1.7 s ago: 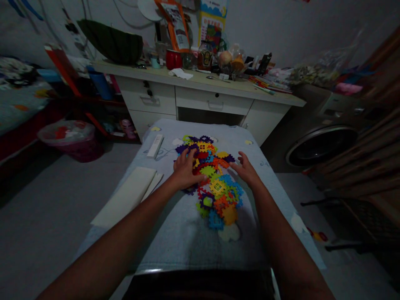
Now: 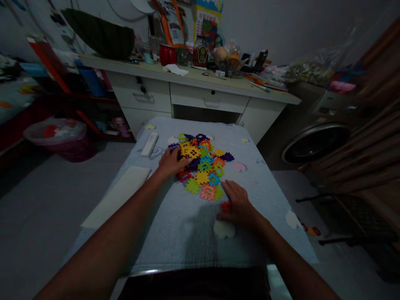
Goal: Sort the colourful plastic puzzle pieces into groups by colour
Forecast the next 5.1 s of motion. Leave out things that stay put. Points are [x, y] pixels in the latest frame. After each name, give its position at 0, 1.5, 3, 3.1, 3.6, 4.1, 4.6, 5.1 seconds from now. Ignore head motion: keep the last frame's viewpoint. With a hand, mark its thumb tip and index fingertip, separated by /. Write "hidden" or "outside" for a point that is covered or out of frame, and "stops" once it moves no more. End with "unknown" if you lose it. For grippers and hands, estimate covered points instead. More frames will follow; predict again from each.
pile of colourful plastic puzzle pieces: [201, 165] [195, 165] [205, 175] [205, 174] [214, 177] [211, 178] [212, 175] [209, 179]
left hand: [190, 159]/[181, 149] [187, 155]/[179, 147] [196, 164]/[185, 143] [196, 164]/[188, 144] [205, 181]/[203, 159] [197, 196]/[193, 161] [206, 187]/[209, 158] [194, 210]/[190, 169]

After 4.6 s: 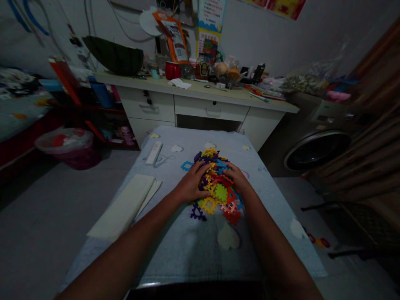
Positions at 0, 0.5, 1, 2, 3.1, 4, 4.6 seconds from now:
pile of colourful plastic puzzle pieces: [215, 183] [212, 187] [208, 184] [206, 185] [206, 184] [203, 181] [203, 181]
left hand: [210, 195]/[211, 166] [197, 219]/[194, 177] [200, 201]/[197, 169] [204, 204]/[196, 171] [198, 193]/[202, 173] [200, 214]/[195, 174] [196, 200]/[188, 170]
right hand: [222, 172]/[219, 166] [241, 180]/[243, 172] [213, 175]/[215, 168] [204, 166]/[202, 160] [212, 168]/[209, 167] [213, 215]/[219, 178] [224, 228]/[223, 186]

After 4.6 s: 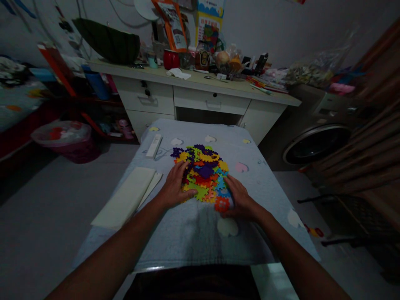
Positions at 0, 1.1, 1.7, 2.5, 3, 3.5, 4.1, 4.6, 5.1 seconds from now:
lime green puzzle piece: hidden hidden hidden hidden hidden [198, 153] [198, 153] [199, 149] [236, 136]
left hand: [196, 191]/[188, 162] [196, 178]/[192, 159] [188, 154]/[184, 146] [191, 156]/[191, 151] [189, 153]/[187, 145] [191, 154]/[190, 149] [190, 155]/[188, 146] stops
right hand: [224, 218]/[223, 179] [213, 166]/[214, 162] [193, 143]/[192, 143] [210, 148]/[208, 146] [210, 154]/[206, 155] [210, 153]/[209, 154] [205, 152]/[200, 148] [203, 156]/[199, 149] [236, 140]/[238, 138]

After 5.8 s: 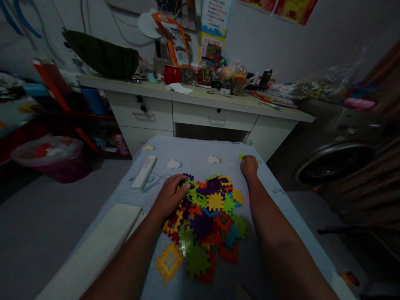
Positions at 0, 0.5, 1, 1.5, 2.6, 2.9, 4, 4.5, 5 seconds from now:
lime green puzzle piece: hidden hidden [215, 178] [215, 178] [246, 156] stops
yellow window-frame puzzle piece: [226, 181] [226, 181] [226, 181] [226, 181] [226, 181] [226, 181] [223, 179] [243, 168] hidden
right hand: [244, 162]/[242, 159] [242, 164]/[242, 159] [233, 163]/[232, 161] [220, 178]/[217, 177] [251, 163]/[249, 160] [250, 163]/[246, 161] [228, 179]/[225, 175] [249, 167]/[249, 166] unknown

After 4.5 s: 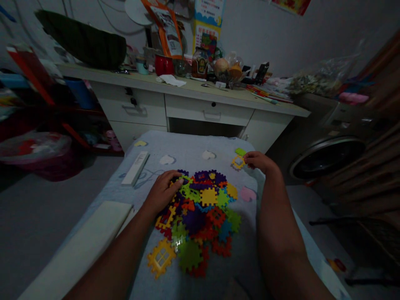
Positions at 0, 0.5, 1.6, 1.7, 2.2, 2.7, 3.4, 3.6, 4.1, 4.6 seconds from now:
solid yellow puzzle piece: [232, 191] [232, 191] [232, 191] [232, 191] [232, 191] [232, 191] [232, 188] [232, 187] [250, 167] [245, 166]

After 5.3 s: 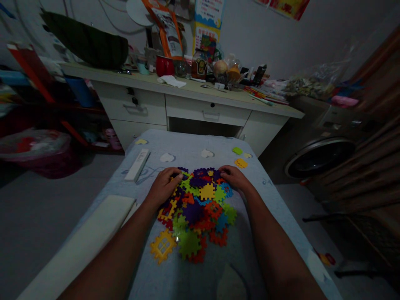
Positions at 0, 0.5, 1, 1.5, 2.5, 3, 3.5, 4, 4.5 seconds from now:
solid purple puzzle piece: [217, 174] [221, 169] [217, 161] [204, 149] stops
purple window-frame puzzle piece: hidden hidden [212, 172] [212, 172] [211, 165] [212, 148] [210, 149] stops
left hand: [182, 175]/[182, 175] [173, 176]/[181, 174] [175, 180]/[181, 174] stops
right hand: [220, 176]/[218, 173] [226, 169]/[228, 166] [222, 160]/[225, 161] [209, 153]/[211, 151] [215, 164]/[215, 161] [216, 153]/[216, 151] [214, 157]/[210, 151] [212, 159]/[208, 156] [204, 175]/[203, 171]

